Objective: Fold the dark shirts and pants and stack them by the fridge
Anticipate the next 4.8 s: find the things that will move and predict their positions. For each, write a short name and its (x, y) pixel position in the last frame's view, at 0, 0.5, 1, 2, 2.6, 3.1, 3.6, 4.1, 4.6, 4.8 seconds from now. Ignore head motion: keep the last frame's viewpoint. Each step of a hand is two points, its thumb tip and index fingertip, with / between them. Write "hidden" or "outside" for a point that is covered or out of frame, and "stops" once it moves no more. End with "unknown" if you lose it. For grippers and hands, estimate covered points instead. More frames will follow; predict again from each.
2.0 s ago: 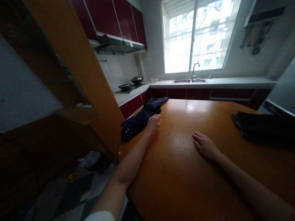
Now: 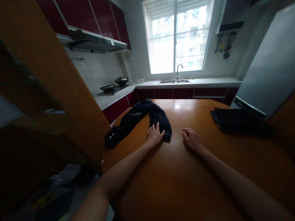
navy button-up shirt: (158, 118) (162, 120) (178, 140) (185, 133) (186, 132) (190, 134) (190, 133) (182, 138) stops
left hand: (164, 131)/(158, 123) (167, 135)/(170, 127) (169, 129)/(170, 137) (158, 122)/(161, 127) (169, 126)/(168, 121) (167, 125)/(170, 125) (162, 126)/(164, 124) (133, 139)/(135, 136) (155, 141)/(157, 140) (156, 145)/(160, 140)
right hand: (184, 133)/(182, 131) (181, 131)/(178, 125) (187, 124)/(183, 122) (193, 108)/(195, 110) (185, 131)/(185, 128) (241, 149)/(235, 144) (226, 142)/(225, 141) (228, 152)/(224, 150) (203, 149)/(203, 150) (232, 139)/(229, 138)

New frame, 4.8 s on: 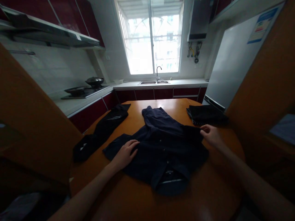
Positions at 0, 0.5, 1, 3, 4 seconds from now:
left hand: (137, 148)/(141, 143) (138, 139)/(140, 140) (141, 129)/(143, 127) (139, 108)/(138, 106) (144, 108)/(144, 105)
right hand: (202, 131)/(200, 130) (221, 136)/(221, 135) (176, 124)/(173, 124) (172, 106)/(170, 104) (165, 108)/(166, 107)

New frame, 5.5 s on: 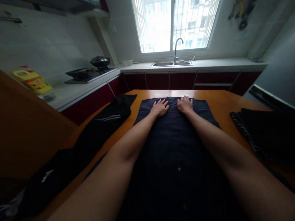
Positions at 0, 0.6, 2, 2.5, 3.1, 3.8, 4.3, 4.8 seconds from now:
navy button-up shirt: (177, 152) (175, 149) (188, 189) outside (185, 202) (177, 169) (181, 183) (179, 184)
left hand: (169, 106)/(168, 101) (154, 108)/(152, 103) outside unknown
right hand: (176, 101)/(178, 98) (192, 106)/(193, 101) outside unknown

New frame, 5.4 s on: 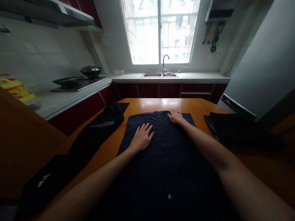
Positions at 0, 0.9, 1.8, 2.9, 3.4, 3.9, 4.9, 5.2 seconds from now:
navy button-up shirt: (166, 175) (166, 175) (166, 175) (167, 175) (166, 174) (166, 162) stops
left hand: (154, 133)/(153, 126) (153, 133)/(153, 126) (153, 121)/(152, 116) (134, 120)/(131, 114) (134, 118)/(131, 114) (141, 111)/(138, 104) (165, 119)/(164, 114) (161, 113)/(159, 109)
right hand: (166, 114)/(169, 110) (162, 140)/(160, 129) (169, 121)/(169, 115) (166, 119)/(166, 113) (185, 111)/(189, 113) (190, 110)/(191, 108) (165, 120)/(165, 115) (165, 120)/(165, 114)

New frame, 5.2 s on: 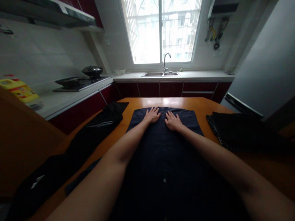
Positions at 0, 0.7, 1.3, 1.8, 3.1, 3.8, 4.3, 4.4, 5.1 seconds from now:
left hand: (161, 113)/(159, 108) (159, 113)/(160, 109) (158, 113)/(159, 109) (168, 119)/(169, 114) (158, 204)/(158, 175) (148, 190)/(149, 167) (142, 179)/(136, 161) (142, 179)/(136, 161) outside/(162, 199)
right hand: (165, 119)/(166, 113) (158, 117)/(158, 113) (167, 129)/(166, 122) (175, 126)/(175, 119) (168, 215)/(163, 185) (168, 217)/(162, 186) (167, 219)/(163, 186) (167, 218)/(163, 186) (178, 213)/(165, 190)

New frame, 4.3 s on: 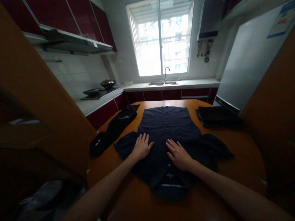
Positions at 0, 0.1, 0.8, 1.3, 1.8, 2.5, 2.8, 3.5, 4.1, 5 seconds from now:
left hand: (154, 143)/(149, 136) (153, 142)/(149, 135) (160, 149)/(165, 143) (157, 183)/(165, 166) (159, 213)/(164, 171) (157, 200)/(164, 172) (155, 195)/(165, 171) (155, 191)/(166, 171) (155, 192)/(166, 172) (159, 203)/(169, 174)
right hand: (168, 153)/(165, 143) (168, 153)/(165, 143) (173, 151)/(167, 144) (181, 172)/(172, 159) (189, 190)/(179, 174) (188, 195)/(177, 174) (188, 194)/(177, 174) (186, 195)/(176, 174) (186, 196)/(177, 172) (189, 185)/(180, 170)

